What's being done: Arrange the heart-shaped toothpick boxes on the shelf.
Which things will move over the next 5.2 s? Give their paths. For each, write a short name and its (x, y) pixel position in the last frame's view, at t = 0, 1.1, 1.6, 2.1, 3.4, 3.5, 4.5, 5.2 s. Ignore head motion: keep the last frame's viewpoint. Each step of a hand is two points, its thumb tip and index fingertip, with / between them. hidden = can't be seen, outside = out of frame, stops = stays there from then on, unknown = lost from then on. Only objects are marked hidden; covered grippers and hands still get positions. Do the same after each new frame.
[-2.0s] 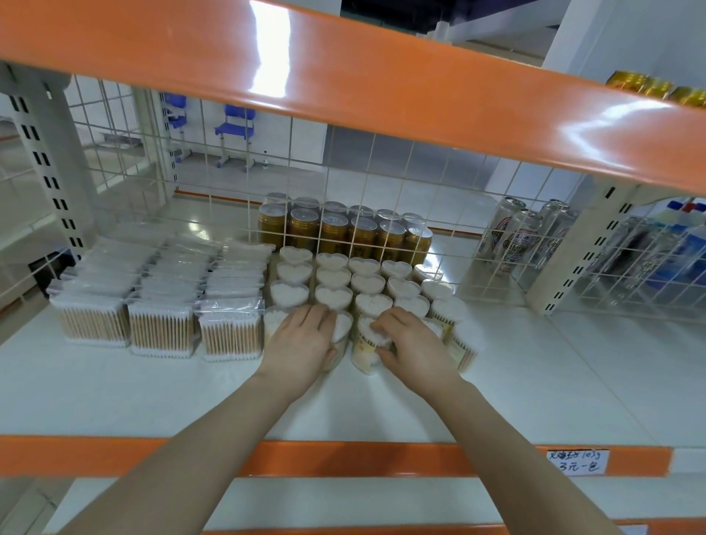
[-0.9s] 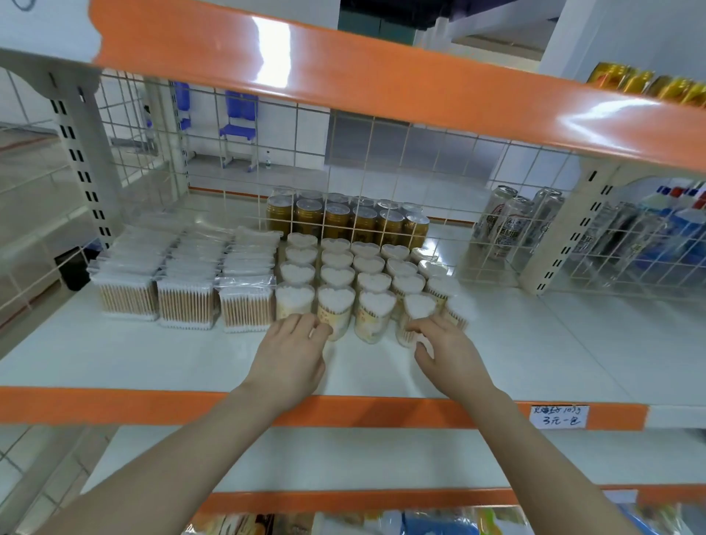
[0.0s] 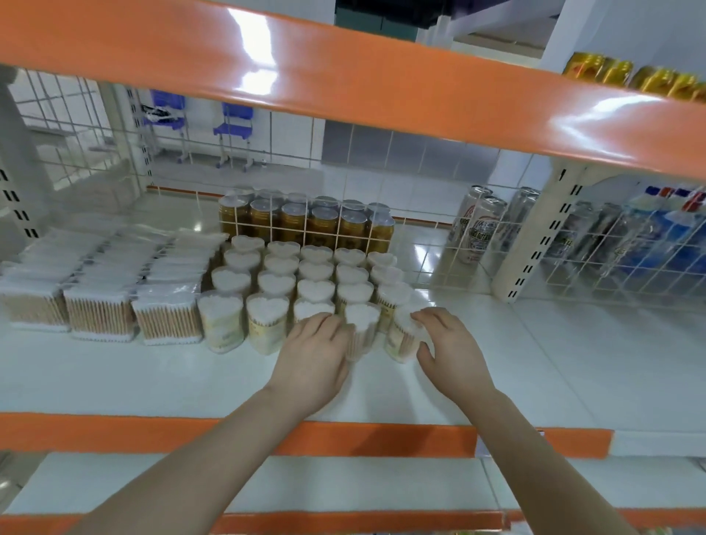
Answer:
heart-shaped toothpick box: (361, 329) (374, 326) (369, 355) (368, 353) (369, 342) (369, 342) (365, 325) (358, 328)
heart-shaped toothpick box: (405, 332) (412, 331) (411, 331) (416, 332) (409, 333) (409, 332) (390, 327) (392, 328)
left hand: (337, 360)/(340, 349) (374, 341)/(387, 299) (358, 384)/(348, 337) (356, 389)/(348, 334) (356, 381)/(362, 334) (357, 379)/(362, 333) (350, 358)/(357, 320) (330, 356)/(339, 315)
right hand: (426, 346)/(414, 316) (424, 332)/(415, 310) (419, 329)/(415, 306) (431, 325)/(416, 307) (413, 338)/(410, 309) (411, 337)/(412, 309) (397, 327)/(400, 314) (403, 332)/(398, 306)

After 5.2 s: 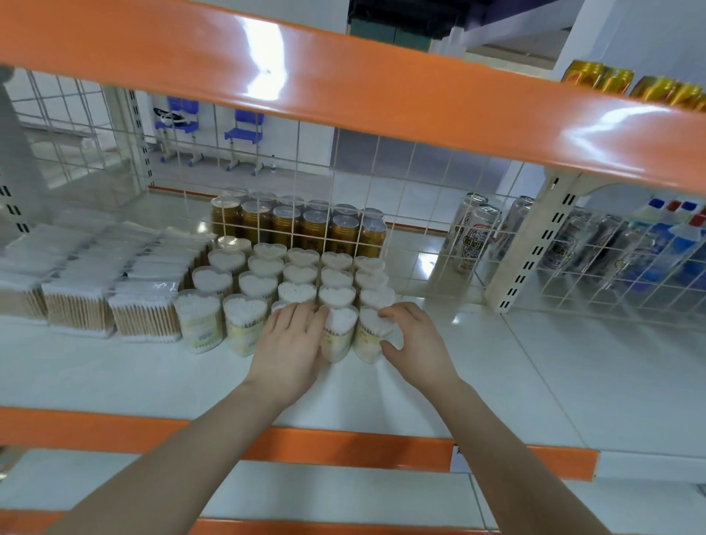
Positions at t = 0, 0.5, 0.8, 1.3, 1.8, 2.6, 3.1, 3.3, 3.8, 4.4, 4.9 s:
cotton swab pack with green label: (146, 313) (146, 313) (146, 313) (146, 313) (146, 313) (138, 319) (133, 315) (121, 312) (112, 335) (107, 337) (112, 330)
left hand: (306, 360)/(317, 319) (283, 404)/(295, 373) (272, 418)/(279, 392) (180, 427)/(177, 417) (52, 416)/(54, 397) (36, 349)/(65, 331) (41, 342)/(64, 327) (35, 331)/(55, 329) (58, 336)/(81, 329) (65, 348)/(88, 333) (65, 351)/(53, 332)
right hand: (383, 339)/(379, 312) (385, 364)/(377, 347) (360, 376)/(349, 358) (277, 372)/(266, 359) (177, 357)/(176, 337) (141, 311)/(141, 276) (129, 302)/(129, 284) (114, 302)/(117, 286) (116, 339)/(87, 326) (91, 344)/(81, 336) (136, 346)/(116, 344)

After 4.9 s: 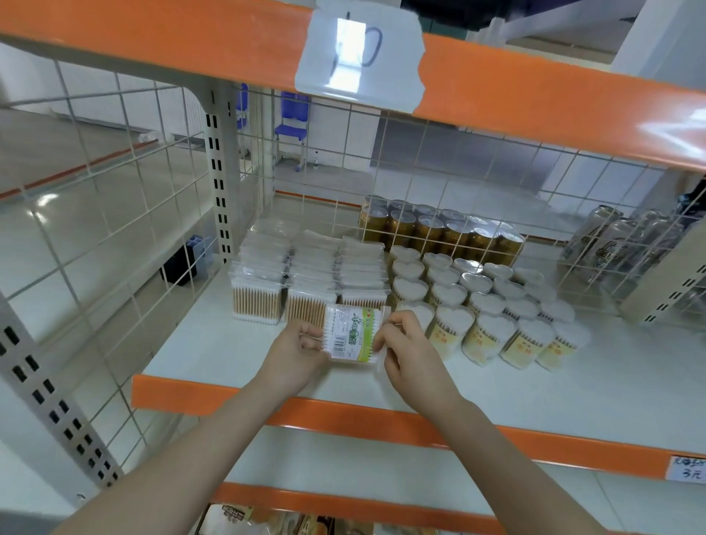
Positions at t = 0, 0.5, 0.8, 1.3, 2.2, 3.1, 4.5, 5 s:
cotton swab pack with green label: (353, 333) (350, 338) (351, 333) (347, 339) (362, 336) (357, 317) (353, 320) (361, 315)
cotton swab pack with green label: (308, 308) (308, 308) (308, 308) (308, 308) (313, 312) (314, 315) (308, 304) (326, 329)
left hand: (329, 351)/(322, 334) (322, 357)/(318, 332) (326, 353)/(312, 306) (329, 352)/(334, 341) (306, 341)/(311, 321) (285, 335)/(307, 305) (283, 289)/(299, 260) (308, 307)/(307, 299)
right hand: (392, 350)/(377, 347) (382, 328)/(373, 299) (368, 341)/(372, 288) (371, 324)/(357, 303) (375, 329)/(354, 309) (369, 305)/(360, 290) (371, 313)/(361, 286) (351, 343)/(348, 311)

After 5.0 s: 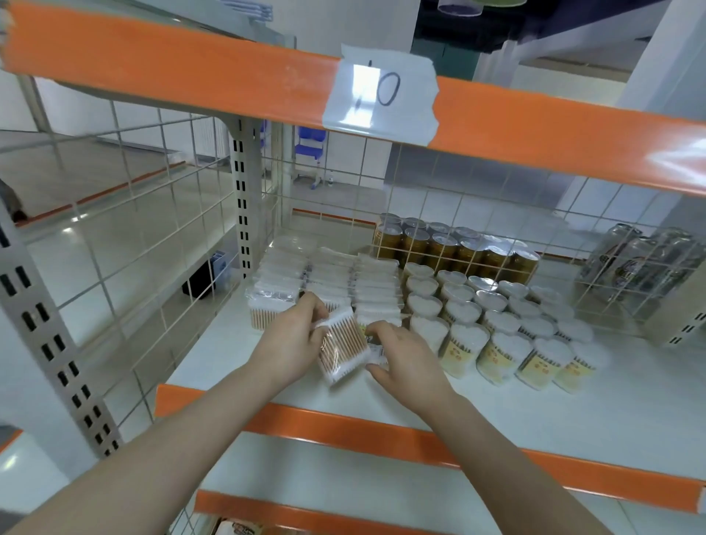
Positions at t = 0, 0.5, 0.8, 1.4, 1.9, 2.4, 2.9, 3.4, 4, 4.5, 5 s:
cotton swab pack with green label: (342, 344) (353, 350) (348, 343) (352, 341) (335, 345) (323, 349) (323, 346) (330, 328) (331, 325) (313, 316) (295, 310)
left hand: (325, 321)/(324, 314) (330, 337)/(340, 325) (325, 342)/(334, 321) (333, 342)/(333, 328) (316, 330)/(320, 319) (304, 331)/(309, 325) (294, 380)/(306, 339) (289, 344)/(305, 313) (293, 349)/(309, 313) (250, 347)/(251, 296) (227, 325)/(217, 280)
right hand: (366, 358)/(363, 326) (380, 349)/(370, 334) (381, 342)/(374, 332) (364, 344)/(361, 327) (362, 346)/(362, 338) (383, 337)/(375, 322) (374, 334)/(368, 295) (376, 334)/(367, 298) (372, 331)/(366, 296) (339, 314)/(328, 283) (290, 348)/(281, 320)

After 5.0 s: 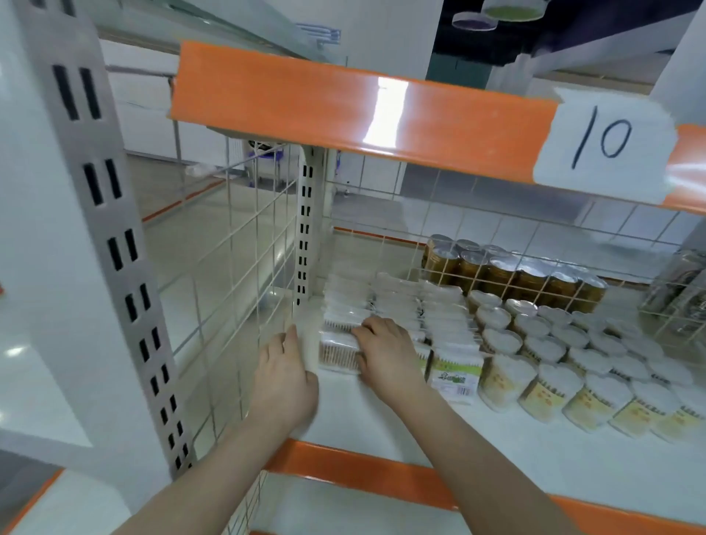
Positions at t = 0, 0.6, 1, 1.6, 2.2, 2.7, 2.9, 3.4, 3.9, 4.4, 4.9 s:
cotton swab pack with green label: (410, 360) (410, 360) (410, 360) (410, 360) (410, 360) (410, 360) (410, 360) (410, 360) (410, 360) (403, 367) (398, 366)
cotton swab pack with green label: (341, 350) (338, 361) (365, 383) (377, 385) (380, 384) (379, 386) (380, 389) (368, 400) (361, 398) (368, 395) (354, 365)
left hand: (301, 362)/(289, 313) (308, 379)/(297, 337) (343, 405)/(331, 350) (347, 385)/(345, 364) (345, 376)/(343, 375) (352, 392)/(337, 376) (341, 396)/(328, 365) (320, 395)/(318, 362) (348, 389)/(353, 340) (341, 434)/(347, 375) (312, 401)/(326, 353)
right hand: (364, 387)/(354, 355) (352, 341)/(349, 321) (386, 357)/(382, 340) (420, 393)/(400, 368) (403, 392)/(414, 376) (403, 392)/(407, 350) (406, 380)/(398, 354) (398, 375)/(379, 358) (387, 377)/(372, 367) (418, 357)/(404, 331) (414, 355)/(399, 318)

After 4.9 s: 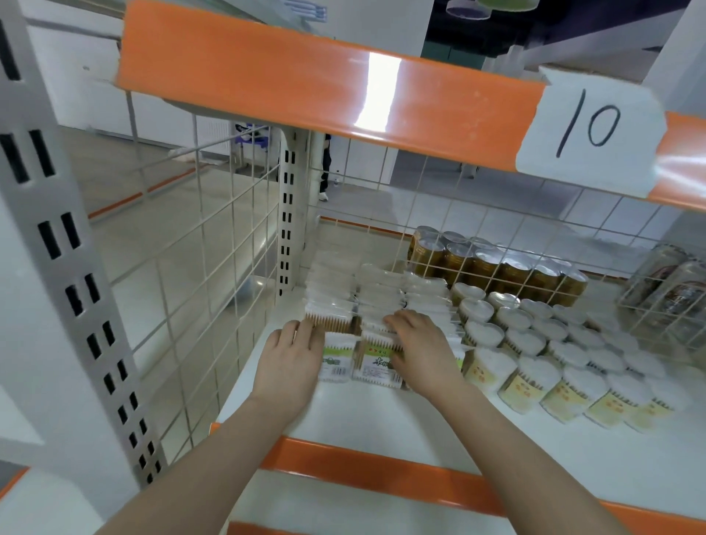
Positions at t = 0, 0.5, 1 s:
cotton swab pack with green label: (334, 357) (336, 343) (336, 344)
left hand: (292, 394)/(307, 345) (297, 374)/(315, 327) (301, 370)/(316, 317)

